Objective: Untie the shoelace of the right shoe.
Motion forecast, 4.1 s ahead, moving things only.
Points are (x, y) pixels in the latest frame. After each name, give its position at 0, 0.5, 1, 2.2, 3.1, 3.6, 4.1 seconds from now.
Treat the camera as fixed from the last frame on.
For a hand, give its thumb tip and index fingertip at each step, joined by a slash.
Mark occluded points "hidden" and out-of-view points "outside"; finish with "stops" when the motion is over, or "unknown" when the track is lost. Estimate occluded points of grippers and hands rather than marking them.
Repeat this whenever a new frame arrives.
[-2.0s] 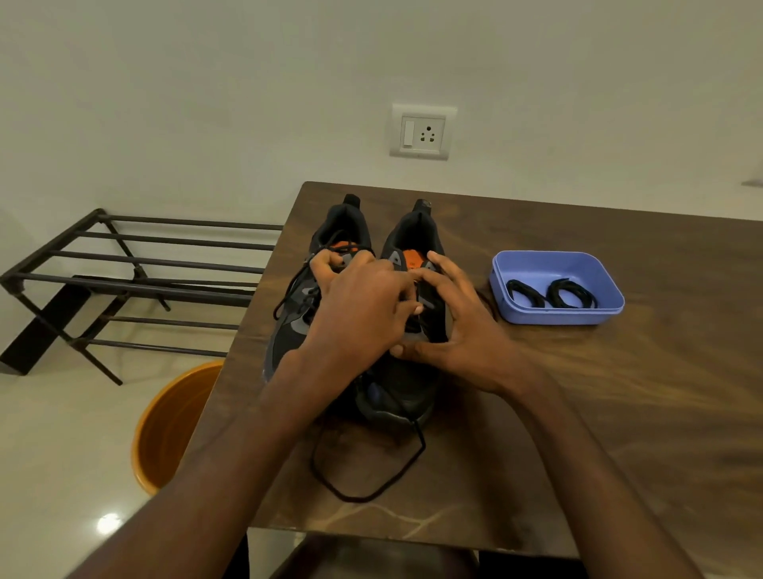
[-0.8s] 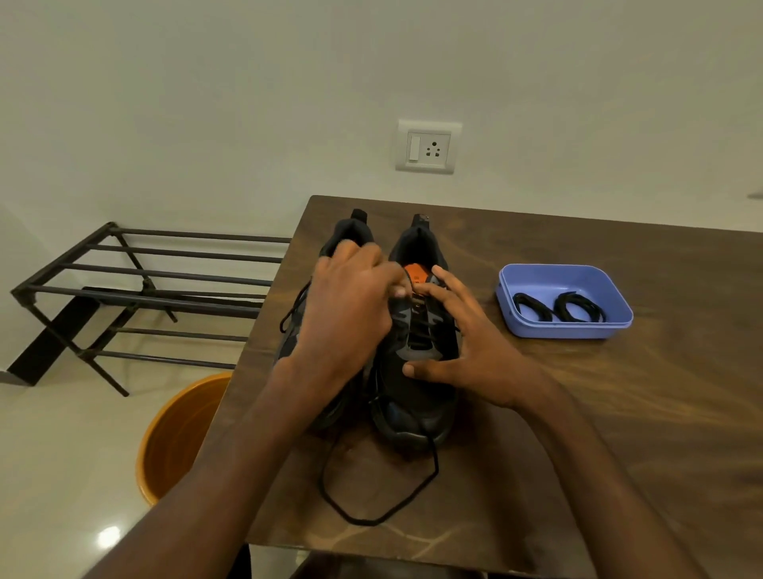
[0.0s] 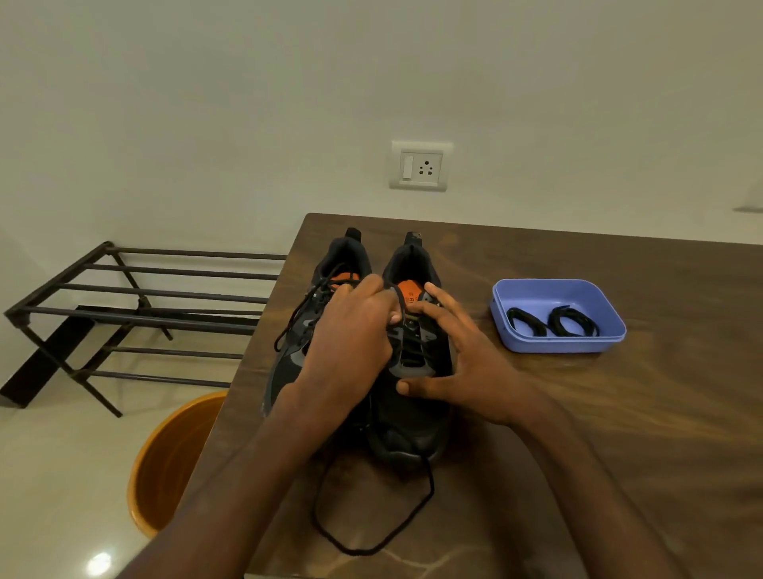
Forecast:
black shoelace: (396, 531) (398, 535) (396, 538) (492, 290) (522, 377) (524, 349) (504, 462)
left hand: (388, 319)/(400, 309) (385, 303)/(358, 332) (402, 388)/(413, 307) (406, 386)/(407, 282) (407, 387)/(409, 285) (406, 388)/(408, 287) (423, 355)/(423, 344)
right hand: (399, 391)/(404, 303) (414, 336)/(412, 317) (429, 326)/(425, 330) (517, 302)/(523, 272) (420, 335)/(414, 331) (413, 339)/(409, 328) (497, 333)/(489, 341)

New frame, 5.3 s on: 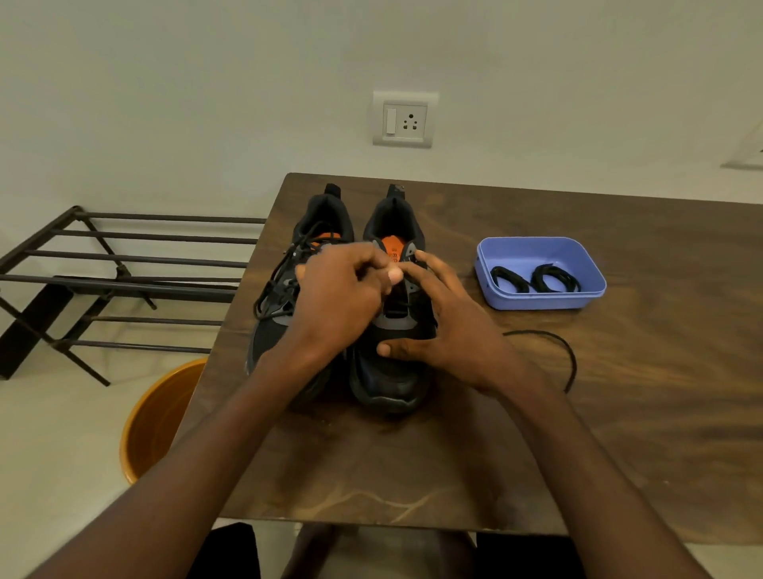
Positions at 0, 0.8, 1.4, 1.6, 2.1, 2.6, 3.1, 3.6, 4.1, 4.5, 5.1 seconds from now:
black shoelace: (554, 338) (531, 350) (380, 269) (385, 292) (371, 251) (355, 275) (388, 287) (382, 279) (369, 281) (392, 283) (420, 285)
left hand: (389, 267)/(395, 276) (392, 281)/(392, 260) (379, 241)/(382, 242) (393, 298)/(397, 287) (386, 257)/(384, 250) (329, 195)/(349, 209) (370, 283)/(380, 280) (363, 281)/(371, 266) (348, 269)/(361, 266) (379, 267)/(361, 295) (394, 350)/(391, 271)
right hand: (380, 351)/(395, 259) (382, 347)/(396, 256) (382, 347)/(393, 258) (380, 348)/(394, 257) (379, 347)/(392, 259) (380, 348)/(391, 260) (379, 347)/(393, 258) (379, 345)/(394, 258) (380, 345)/(394, 260) (410, 283)/(399, 274) (431, 281)/(428, 279)

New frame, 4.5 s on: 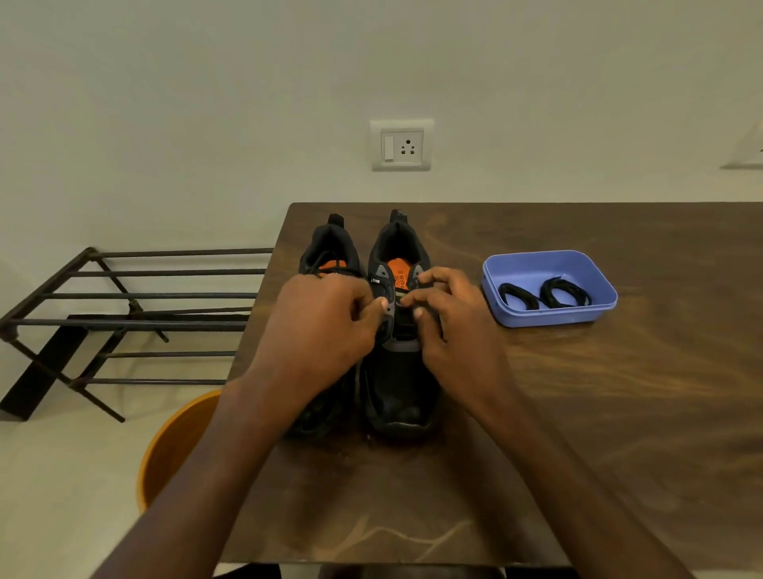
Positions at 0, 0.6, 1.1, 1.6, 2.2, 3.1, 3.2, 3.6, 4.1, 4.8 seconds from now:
black shoelace: (401, 310) (428, 311) (415, 312) (426, 303) (458, 282) (463, 329) (460, 334) (448, 340) (511, 291) (532, 258)
left hand: (387, 297)/(370, 325) (407, 378)/(398, 297) (406, 377)/(399, 270) (407, 376)/(393, 269) (407, 375)/(392, 268) (417, 351)/(420, 312) (426, 342)/(420, 315) (445, 372)/(408, 266) (442, 375)/(412, 268) (438, 376)/(413, 270)
right hand: (418, 309)/(407, 300) (440, 306)/(437, 304) (417, 307)/(414, 303) (439, 302)/(431, 296) (500, 268)/(498, 258) (482, 329)/(481, 308) (471, 330)/(465, 294) (435, 331)/(448, 337) (577, 221)/(557, 222) (579, 230)/(574, 225)

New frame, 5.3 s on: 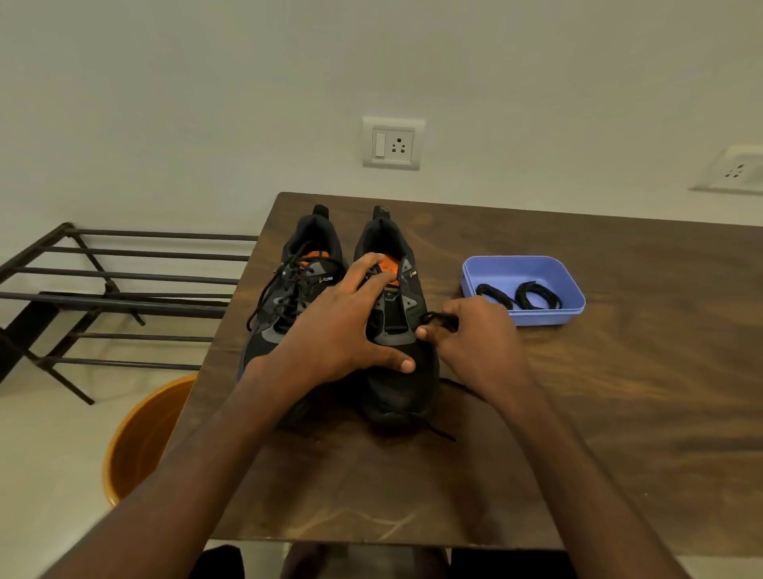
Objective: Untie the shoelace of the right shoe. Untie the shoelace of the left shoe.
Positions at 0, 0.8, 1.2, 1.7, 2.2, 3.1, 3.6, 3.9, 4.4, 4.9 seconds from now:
black shoelace: (439, 319) (437, 313) (470, 300) (447, 312) (469, 320) (478, 354) (556, 229) (585, 189) (370, 288) (154, 346)
left hand: (412, 367)/(395, 265) (411, 366)/(396, 265) (406, 363)/(394, 262) (406, 365)/(395, 265) (399, 333)/(383, 250) (337, 303)/(279, 270) (477, 372)/(483, 356) (462, 288)/(481, 302) (326, 268)/(337, 265) (58, 356)/(67, 353)
right hand: (421, 326)/(427, 335) (422, 324)/(424, 334) (463, 273)/(454, 278) (430, 309)/(423, 320) (458, 315)/(460, 320) (479, 366)/(481, 367) (583, 254)/(590, 236) (643, 214)/(636, 178) (351, 319)/(341, 314) (112, 361)/(105, 354)

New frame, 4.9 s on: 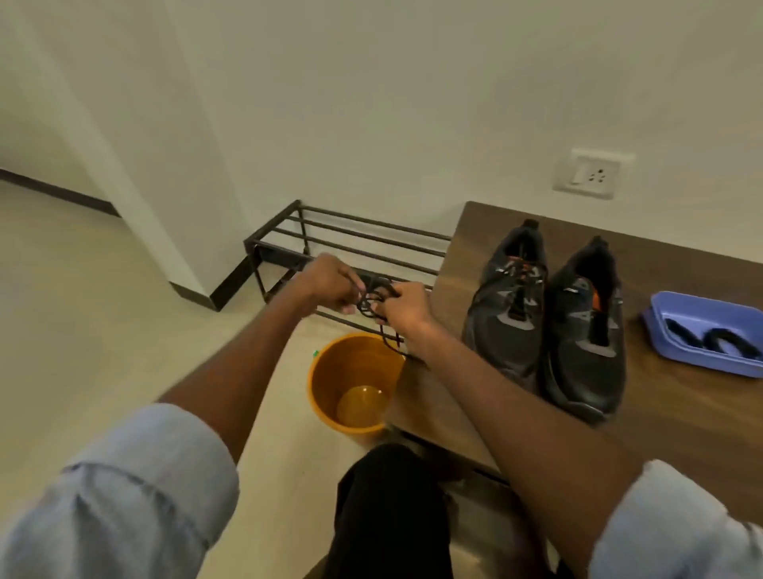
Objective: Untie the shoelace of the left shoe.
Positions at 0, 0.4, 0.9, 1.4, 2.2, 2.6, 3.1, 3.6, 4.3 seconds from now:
black shoelace: (376, 303) (344, 378) (357, 391) stops
black shoelace: (517, 284) (517, 284) (517, 284) (517, 284) (531, 281) (512, 279) (526, 282) (551, 277) (526, 288)
black sneaker with orange tongue: (587, 334) (587, 334) (587, 334) (592, 325) (632, 333) stops
black sneaker with orange tongue: (510, 306) (510, 306) (510, 306) (521, 311) (527, 323) (522, 323) (528, 327) stops
left hand: (353, 295)/(359, 295) (319, 336)/(323, 327) (385, 309)/(386, 308) (540, 316)/(499, 274) (505, 256)/(509, 255) (476, 250)/(478, 259) (502, 278)/(505, 274) (524, 281)/(525, 274) (519, 278)/(519, 270)
right hand: (375, 307)/(372, 301) (358, 339)/(350, 333) (398, 292)/(385, 289) (558, 335)/(576, 303) (520, 317)/(543, 289) (522, 313)/(545, 293) (559, 273)/(555, 272) (629, 294)/(636, 281) (533, 288)/(531, 275)

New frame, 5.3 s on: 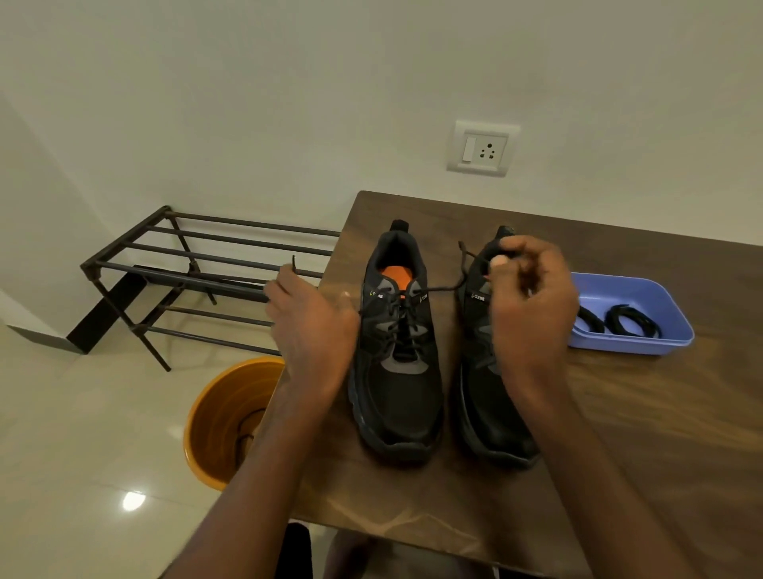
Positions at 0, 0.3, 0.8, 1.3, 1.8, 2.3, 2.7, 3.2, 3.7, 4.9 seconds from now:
black shoelace: (408, 298) (415, 298) (403, 301) (404, 293) (407, 284) (400, 282) (362, 272) (393, 271) (396, 302) (400, 297)
left hand: (342, 295)/(292, 265) (393, 287)/(401, 265) (391, 292)/(400, 280) (403, 277)/(391, 282) (396, 262)/(396, 272) (378, 251)/(376, 240) (326, 221)/(340, 222) (349, 252)/(363, 248) (389, 284)/(390, 280) (397, 305)/(405, 268)
right hand: (507, 259)/(505, 242) (433, 288)/(430, 286) (382, 330)/(400, 272) (388, 332)/(415, 275) (391, 329)/(419, 275) (387, 331)/(414, 274) (383, 329)/(416, 273) (384, 329)/(414, 277) (383, 329)/(414, 277) (413, 277)/(406, 274)

